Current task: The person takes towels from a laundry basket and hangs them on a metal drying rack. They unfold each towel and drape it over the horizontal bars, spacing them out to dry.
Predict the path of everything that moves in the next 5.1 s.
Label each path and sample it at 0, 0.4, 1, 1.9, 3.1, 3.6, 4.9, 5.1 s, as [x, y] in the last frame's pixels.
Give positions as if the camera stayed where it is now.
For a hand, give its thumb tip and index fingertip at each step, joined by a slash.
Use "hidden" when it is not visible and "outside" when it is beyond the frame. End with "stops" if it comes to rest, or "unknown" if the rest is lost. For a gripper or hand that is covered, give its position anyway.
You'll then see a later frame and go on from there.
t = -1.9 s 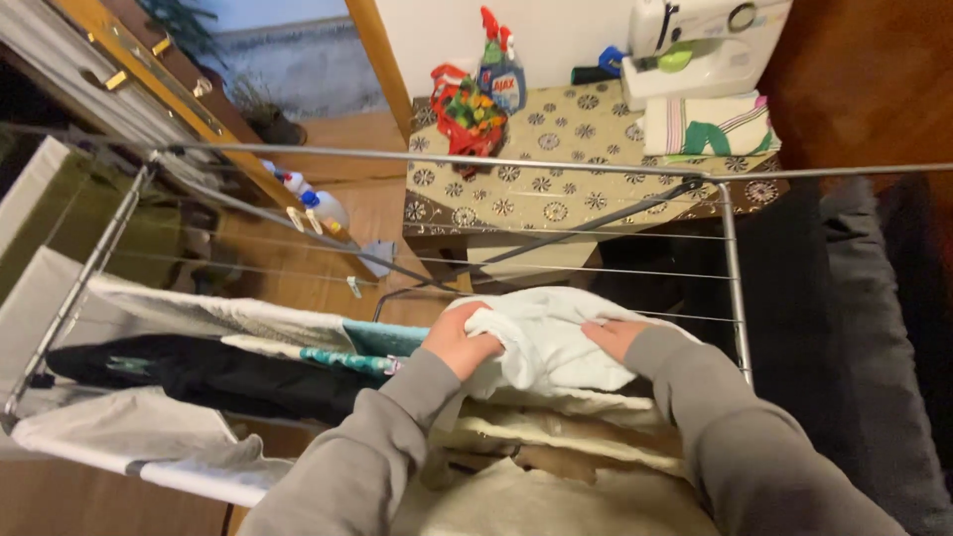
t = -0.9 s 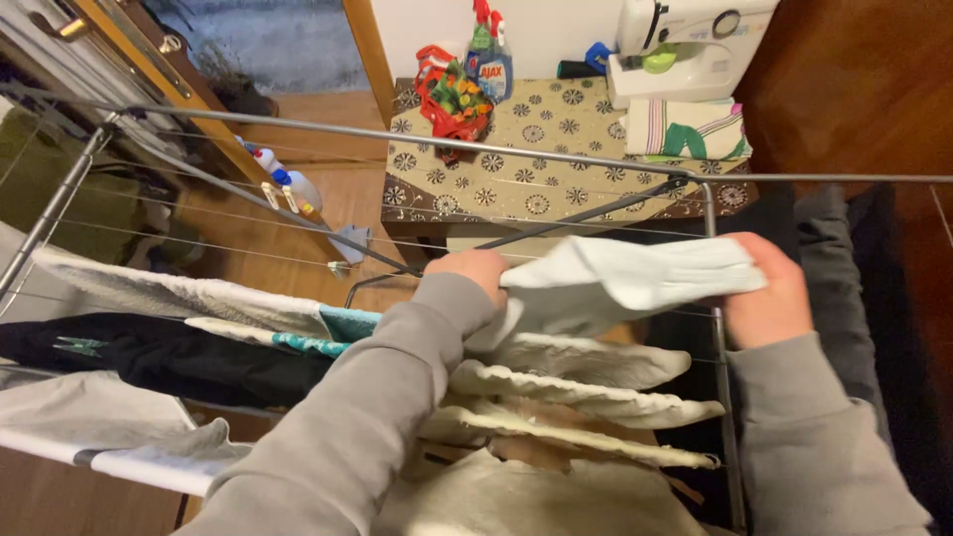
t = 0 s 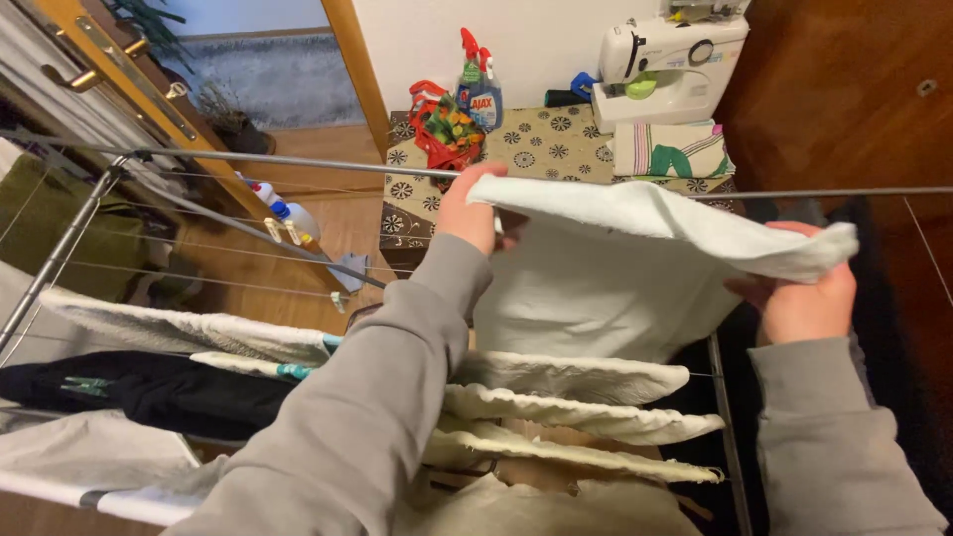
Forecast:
pale blue-white towel: [625, 261] [605, 287] [572, 308] [590, 320] [576, 319] [565, 330] [555, 321] [555, 321]
left hand: [488, 193]/[510, 171] [539, 298]/[562, 262] [537, 286]/[501, 288] [492, 315]/[479, 330] [457, 280]/[455, 276] [463, 311]/[465, 315] [377, 304]/[378, 301] [352, 303]/[339, 314]
right hand: [776, 259]/[769, 231] [661, 303]/[662, 269] [612, 304]/[647, 305] [656, 348]/[663, 352] [699, 302]/[700, 297] [676, 329]/[667, 324] [671, 357]/[665, 333] [626, 385]/[621, 366]

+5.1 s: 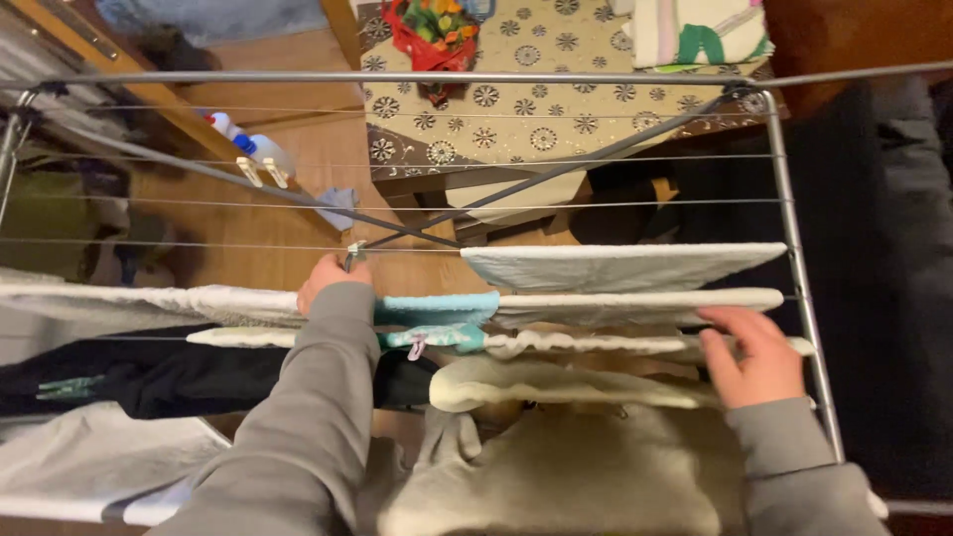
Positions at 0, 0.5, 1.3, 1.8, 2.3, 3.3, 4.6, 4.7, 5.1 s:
pale mint clothespin: [354, 253] [385, 234] [483, 361] [581, 373] [627, 338] hidden hidden hidden hidden
left hand: [364, 263]/[351, 277] [389, 241]/[384, 217] [506, 351]/[493, 329] [570, 382]/[569, 351] [544, 406]/[533, 401] [571, 484]/[576, 421] outside outside outside
right hand: [710, 334]/[701, 312] [663, 431]/[652, 406] [533, 444]/[541, 402] [590, 390]/[603, 367] [622, 348]/[628, 325] outside outside outside outside

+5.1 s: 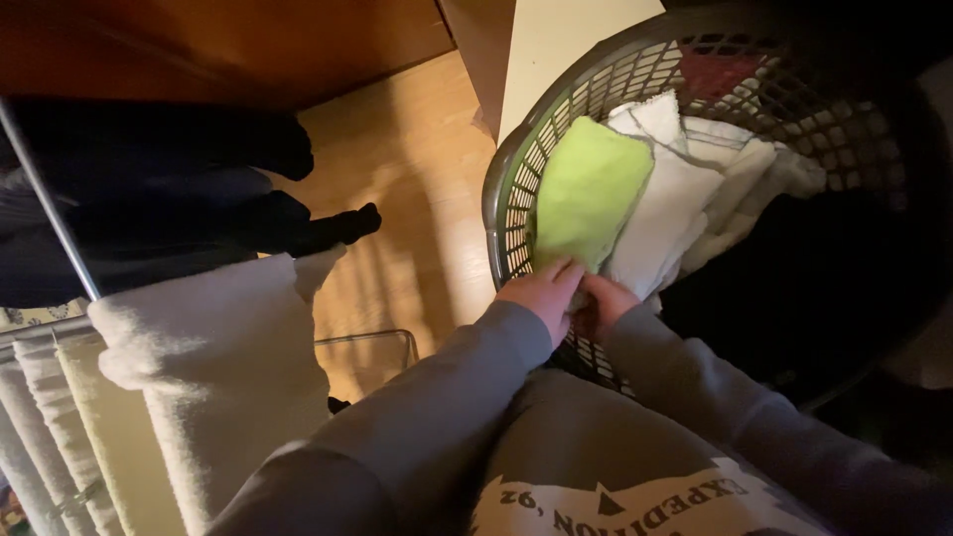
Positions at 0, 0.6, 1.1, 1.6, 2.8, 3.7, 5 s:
lime green towel: [590, 194] [575, 235] [485, 309] outside outside outside outside
left hand: [566, 316]/[579, 262] [533, 229]/[548, 217] [363, 315]/[386, 298] outside outside outside outside
right hand: [576, 299]/[575, 296] [549, 278]/[580, 235] [529, 290]/[537, 271] outside outside outside outside

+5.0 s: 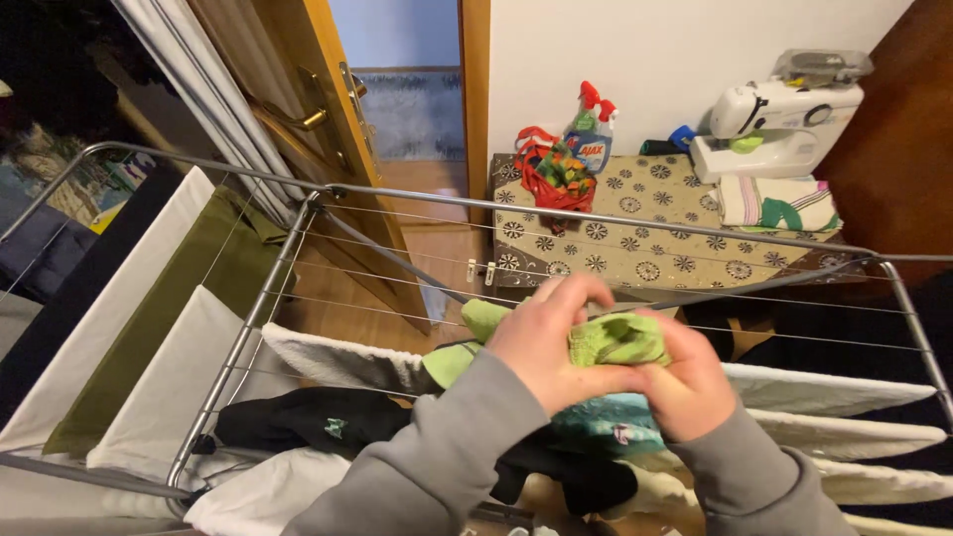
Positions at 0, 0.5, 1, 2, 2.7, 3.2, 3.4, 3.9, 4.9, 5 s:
lime green towel: [596, 342] [716, 351] [795, 393] [494, 287] [550, 284] [542, 324] [545, 324] [547, 338] [535, 345] [539, 346]
left hand: [642, 385]/[607, 312] [490, 349]/[514, 320] [441, 306]/[464, 299] [299, 198]/[317, 190] [437, 205]/[423, 196] [475, 340]/[483, 315] [470, 361]/[486, 317] [476, 354]/[479, 333] [423, 338]/[408, 343] [427, 337]/[416, 345]
right hand: [627, 369]/[600, 335] [844, 327]/[853, 267] outside [861, 282]/[850, 228] [713, 269]/[726, 212] [612, 338]/[618, 311] [616, 354]/[621, 327] [579, 344]/[594, 359] [658, 371]/[669, 386] [662, 368]/[664, 378]

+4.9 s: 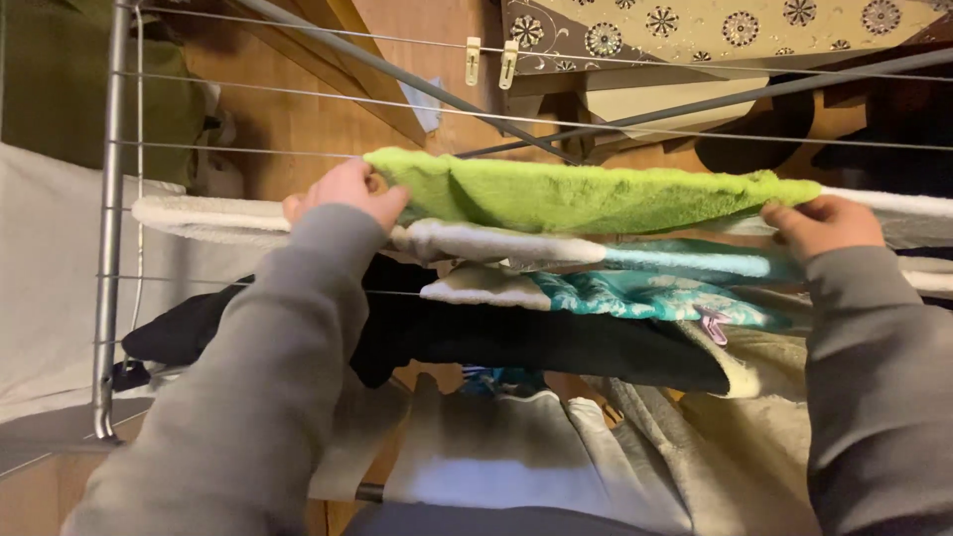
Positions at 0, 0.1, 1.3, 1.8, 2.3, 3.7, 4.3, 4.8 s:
lime green towel: [588, 197] [595, 197] [608, 213] [608, 215] [583, 204] [602, 112] stops
left hand: [403, 192]/[382, 199] [409, 189]/[393, 203] [430, 188]/[428, 187] [506, 194]/[497, 199] [446, 190]/[446, 193] outside outside outside
right hand: [765, 209]/[775, 228] [774, 204]/[771, 217] [797, 220]/[808, 209] [732, 216]/[724, 197] [748, 221]/[746, 187] outside outside outside

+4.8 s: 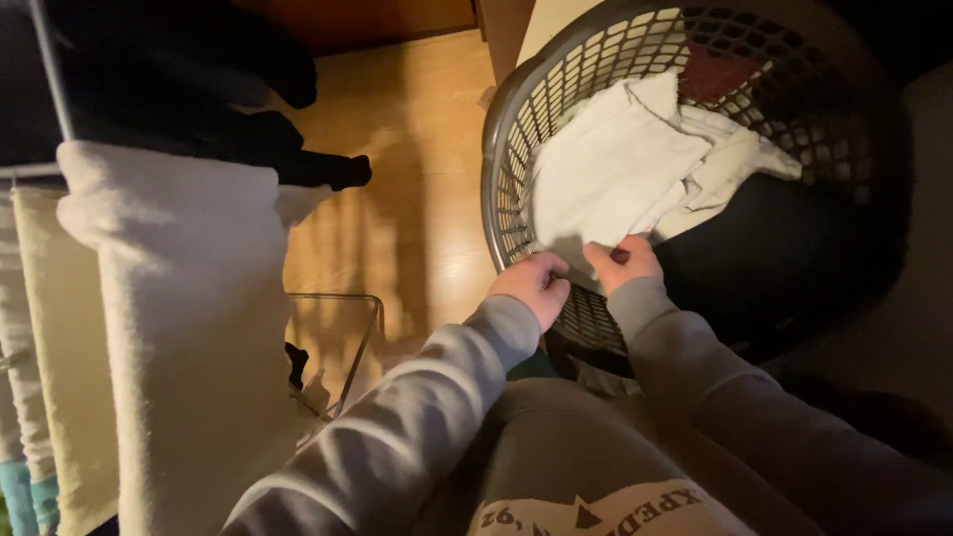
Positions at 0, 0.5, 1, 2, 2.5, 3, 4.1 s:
white towel: [603, 179] [609, 233] [513, 287] outside outside outside outside
left hand: [564, 284]/[565, 270] [549, 223]/[528, 231] [407, 235]/[420, 219] outside outside outside outside
right hand: [587, 247]/[616, 244] [653, 276]/[632, 201] [556, 334]/[541, 307] outside outside outside outside

